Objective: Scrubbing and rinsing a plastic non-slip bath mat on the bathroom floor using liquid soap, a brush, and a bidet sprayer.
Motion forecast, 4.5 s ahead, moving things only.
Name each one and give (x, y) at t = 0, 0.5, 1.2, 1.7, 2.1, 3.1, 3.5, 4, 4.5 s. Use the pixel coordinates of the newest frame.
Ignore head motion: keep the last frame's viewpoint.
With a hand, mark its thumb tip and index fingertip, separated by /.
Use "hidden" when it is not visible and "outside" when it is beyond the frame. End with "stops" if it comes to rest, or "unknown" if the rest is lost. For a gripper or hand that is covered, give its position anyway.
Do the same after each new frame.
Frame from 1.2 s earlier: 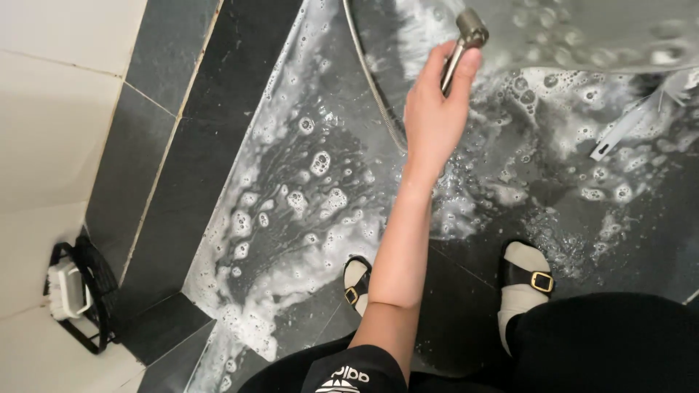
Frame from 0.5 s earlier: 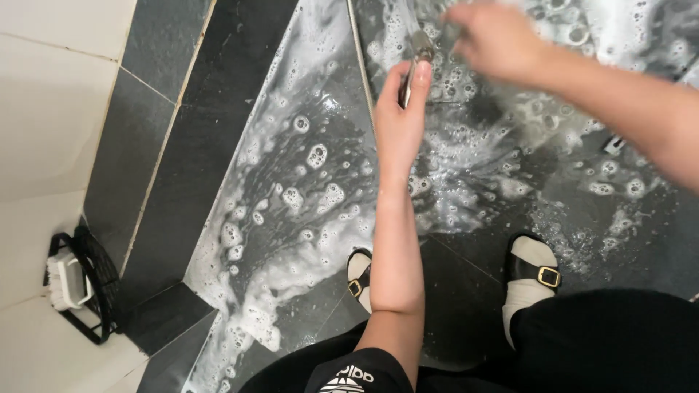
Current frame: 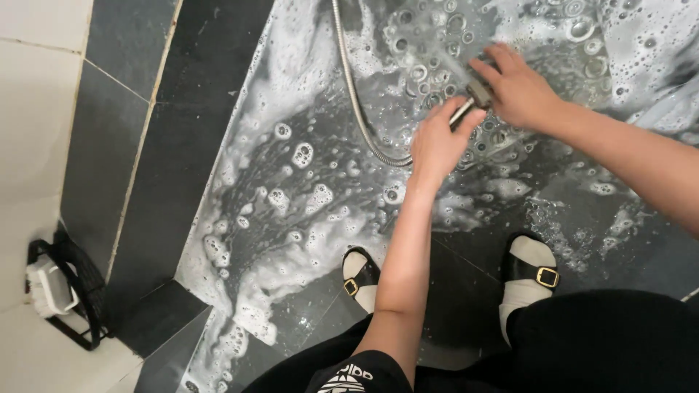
metal bidet sprayer with hose: (472, 102) (468, 110) (473, 165) (439, 129) (442, 129) (542, 108) (553, 116) (530, 86) (546, 114)
clear plastic bath mat: (502, 71) (502, 71) (502, 71) (502, 71) (502, 71) (495, 74) (492, 65) (520, 60) (511, 61)
left hand: (480, 112)/(463, 100) (475, 127)/(460, 103) (484, 174)/(470, 160) (450, 143)/(433, 128) (452, 144)/(436, 124) (541, 132)/(532, 97) (555, 140)/(546, 106) (537, 111)/(522, 79) (547, 133)/(534, 103)
right hand: (488, 99)/(472, 62) (480, 74)/(473, 69) (467, 148)/(456, 145) (452, 126)/(436, 115) (455, 129)/(439, 112) (577, 87)/(570, 75) (566, 76)/(601, 38) (636, 42)/(641, 46) (603, 47)/(615, 31)

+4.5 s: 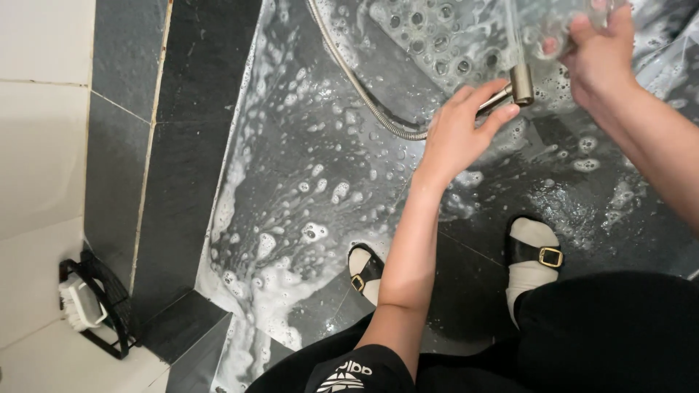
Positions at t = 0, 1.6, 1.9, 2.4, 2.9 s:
metal bidet sprayer with hose: (513, 91) (475, 105) (462, 104) (465, 105) (448, 123)
clear plastic bath mat: (481, 42) (468, 83) (469, 84) (470, 87) (471, 90)
left hand: (516, 110)/(501, 81) (478, 121)/(469, 96) (468, 121)/(457, 100) (468, 122)/(458, 99) (455, 135)/(442, 119)
right hand: (574, 19)/(584, 1) (618, 18)/(630, 8) unknown

